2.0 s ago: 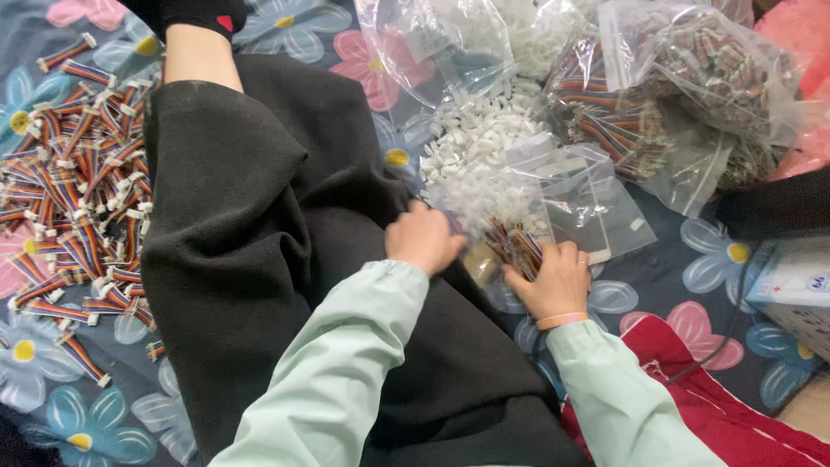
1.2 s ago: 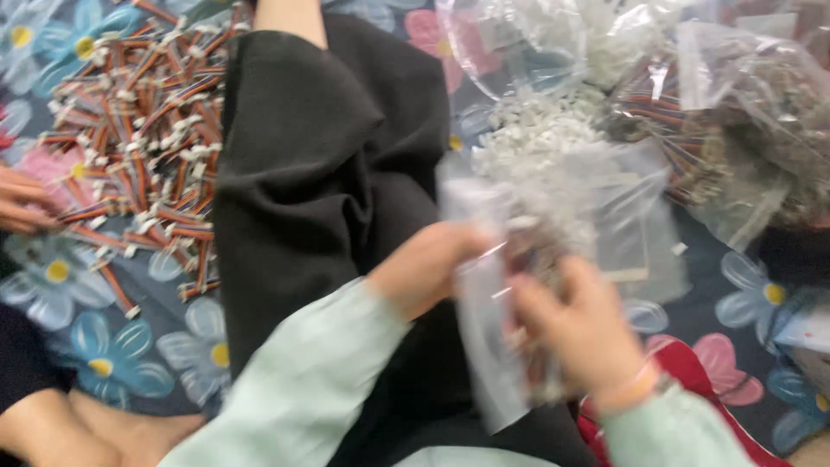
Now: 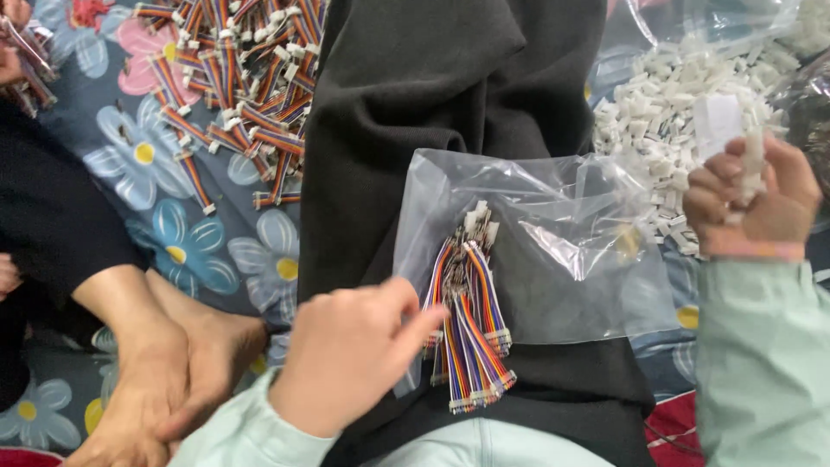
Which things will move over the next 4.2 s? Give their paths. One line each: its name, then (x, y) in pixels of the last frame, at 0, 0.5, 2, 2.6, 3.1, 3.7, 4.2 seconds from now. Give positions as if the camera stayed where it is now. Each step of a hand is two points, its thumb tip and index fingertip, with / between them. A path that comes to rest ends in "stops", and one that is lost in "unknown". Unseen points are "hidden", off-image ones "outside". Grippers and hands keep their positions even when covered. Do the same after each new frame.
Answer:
handful of white plastic connectors: (750, 169) hidden hidden hidden (540, 371) (555, 363) (562, 371)
rainbow ribbon cable: hidden hidden (462, 396) (454, 409) (464, 351) (476, 392) (471, 397)
left hand: (437, 312)/(399, 326) (425, 335)/(405, 347) (481, 390)/(511, 389) (481, 400)/(503, 413) (474, 351)/(489, 359) (485, 408)/(495, 420) (489, 415)/(493, 426)
right hand: (764, 133)/(753, 146) (580, 279)/(550, 271) (531, 340)/(502, 335) (499, 346)/(481, 352) (534, 301)/(486, 297) (520, 385)/(504, 340) (528, 376)/(507, 359)

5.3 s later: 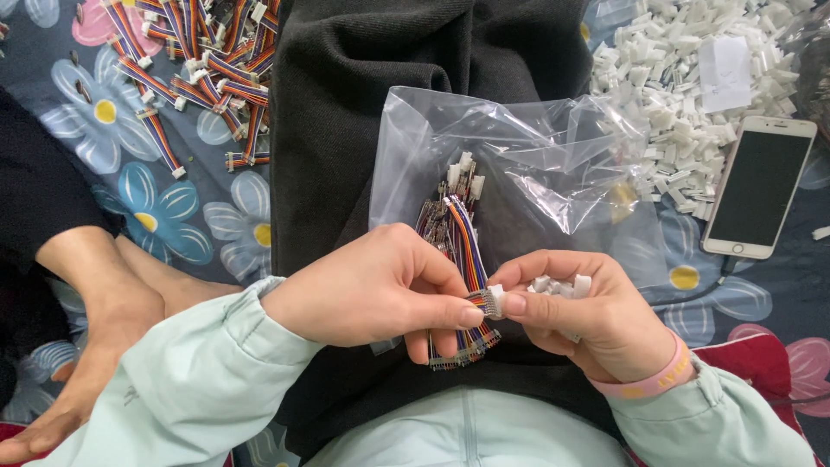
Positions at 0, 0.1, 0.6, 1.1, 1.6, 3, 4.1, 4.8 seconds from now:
handful of white plastic connectors: (558, 289) (556, 289) (558, 291) (540, 287) (570, 297) (562, 326) (541, 275) (544, 293)
rainbow ribbon cable: (464, 306) (463, 304) (468, 297) (461, 279) hidden (352, 114) stops
rainbow ribbon cable: hidden hidden hidden hidden hidden (485, 246) (471, 254) (472, 293)
left hand: (468, 322)/(464, 340) (464, 316)/(457, 336) (460, 309)/(459, 332) (455, 284)/(434, 308) (396, 159)/(404, 63) (490, 278)/(500, 265) (482, 258)/(501, 263) (473, 304)/(492, 317)
right hand: (518, 305)/(501, 290) (513, 306)/(501, 286) (510, 300)/(502, 276) (490, 290)/(487, 270) (508, 307)/(505, 301) (506, 318)/(480, 319) (562, 237)/(506, 216) (516, 308)/(497, 279)

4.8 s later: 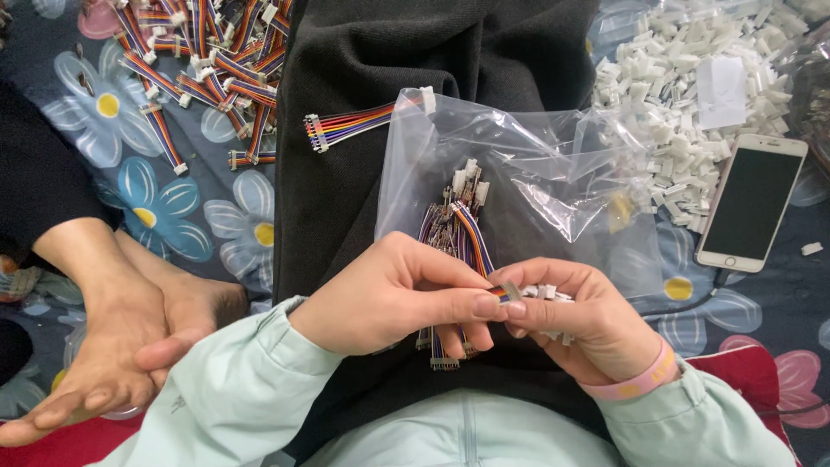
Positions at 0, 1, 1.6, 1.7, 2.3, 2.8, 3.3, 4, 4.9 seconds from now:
handful of white plastic connectors: (547, 301) (551, 303) (556, 300) (556, 296) (556, 277) (554, 276) (543, 278) (556, 273) (541, 299)
rainbow ribbon cable: (477, 298) (470, 323) (464, 312) (464, 309) (469, 271) (468, 269) (464, 272) (474, 256) (410, 135)
left hand: (482, 309)/(499, 323) (484, 329)/(491, 342) (469, 317)/(473, 335) (467, 318)/(468, 334) (482, 283)/(471, 305) (471, 282)/(459, 313) (460, 271)/(445, 284) (472, 266)/(478, 251) (462, 224)/(449, 222)
right hand: (519, 315)/(501, 285) (519, 303)/(500, 296) (521, 310)/(503, 300) (522, 306)/(503, 292) (509, 280)/(500, 261) (510, 275)/(501, 257) (498, 281)/(492, 261) (514, 268)/(505, 250) (500, 300)/(496, 294)

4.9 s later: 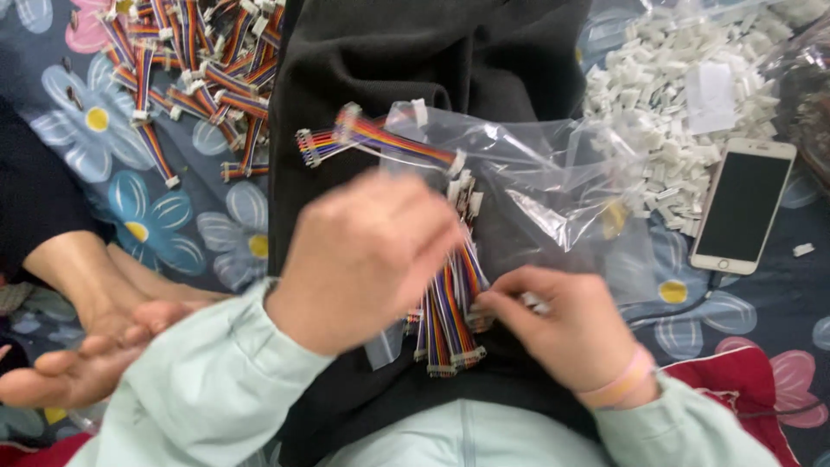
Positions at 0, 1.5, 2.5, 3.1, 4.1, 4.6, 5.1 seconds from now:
handful of white plastic connectors: (534, 304) (578, 291) (548, 306) (543, 307) (570, 323) (568, 326) (561, 294)
rainbow ribbon cable: (399, 143) (416, 147) stops
rainbow ribbon cable: hidden (481, 280) (460, 271) (473, 297) (461, 308) (448, 307) (471, 292)
left hand: (452, 232)/(439, 231) (499, 294)/(509, 303) (484, 269)/(490, 286) (489, 305)/(493, 318) (487, 315)/(480, 332) (485, 308)/(471, 330) (479, 304)/(465, 315)
right hand: (494, 305)/(490, 299) (528, 272)/(495, 259) (539, 248)/(493, 237) (529, 271)/(489, 239) (527, 301)/(501, 272) (527, 304)/(501, 279) (516, 298)/(495, 278)

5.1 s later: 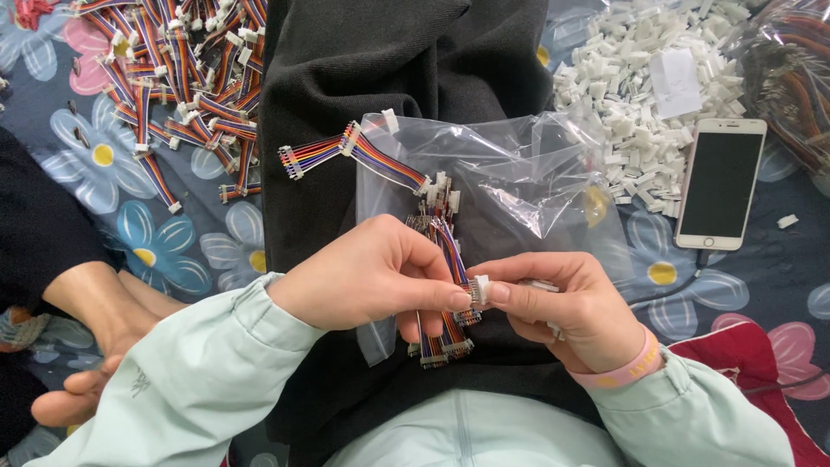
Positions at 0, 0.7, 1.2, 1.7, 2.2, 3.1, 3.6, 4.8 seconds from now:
handful of white plastic connectors: (542, 291) (531, 287) (529, 283) (527, 287) (531, 298) (537, 317) hidden (547, 308)
rainbow ribbon cable: (456, 296) (456, 287) (457, 268) (456, 273) (415, 139) (417, 153) stops
rainbow ribbon cable: hidden hidden hidden hidden hidden (468, 273) (467, 325) (476, 305)
left hand: (458, 304)/(448, 317) (462, 295)/(457, 313) (458, 278)/(448, 303) (455, 277)/(443, 287) (444, 221)/(425, 226) (483, 292)/(505, 285) (489, 313)/(503, 324) (478, 308)/(493, 315)
right hand: (499, 298)/(479, 281) (490, 292)/(477, 278) (490, 279)/(479, 262) (485, 281)/(477, 266) (485, 317)/(487, 317) (497, 326)/(488, 327) (505, 293)/(485, 276) (531, 283)/(492, 261)

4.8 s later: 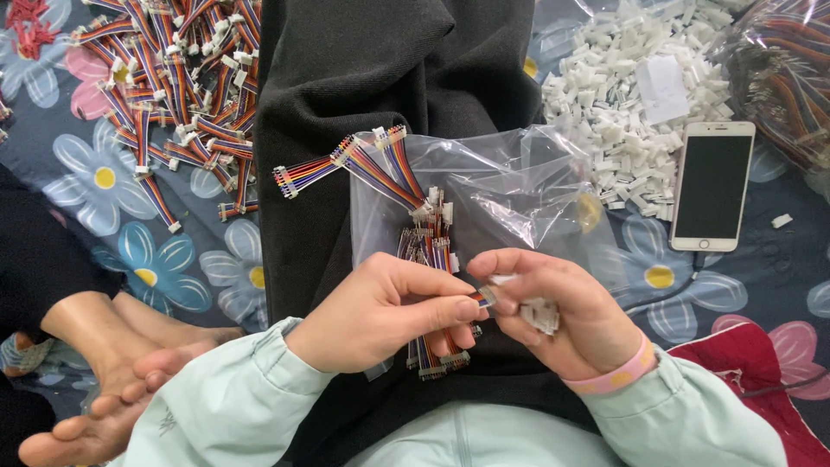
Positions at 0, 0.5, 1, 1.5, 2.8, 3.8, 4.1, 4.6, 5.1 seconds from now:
handful of white plastic connectors: (536, 311) (523, 292) (532, 294) (535, 292) (524, 292) (518, 283) (514, 298) (509, 323) (504, 349)
rainbow ribbon cable: (464, 311) (469, 332) (454, 315) (450, 316) (454, 300) (450, 282) (365, 141) (344, 172) (344, 172)
rainbow ribbon cable: hidden hidden hidden hidden hidden hidden hidden (485, 273) (454, 296)
left hand: (466, 314)/(482, 321) (471, 337)/(487, 342) (454, 323)/(462, 337) (453, 324)/(458, 339) (456, 309)/(443, 333) (447, 290)/(435, 320) (395, 196)/(401, 120) (471, 303)/(492, 296) (459, 261)/(484, 264)
right hand: (520, 287)/(481, 267) (496, 312)/(473, 286) (506, 309)/(491, 294) (509, 307)/(491, 291) (486, 303)/(480, 285) (482, 291)/(479, 271) (471, 333)/(482, 330) (498, 319)/(475, 335) (465, 349)/(447, 355)

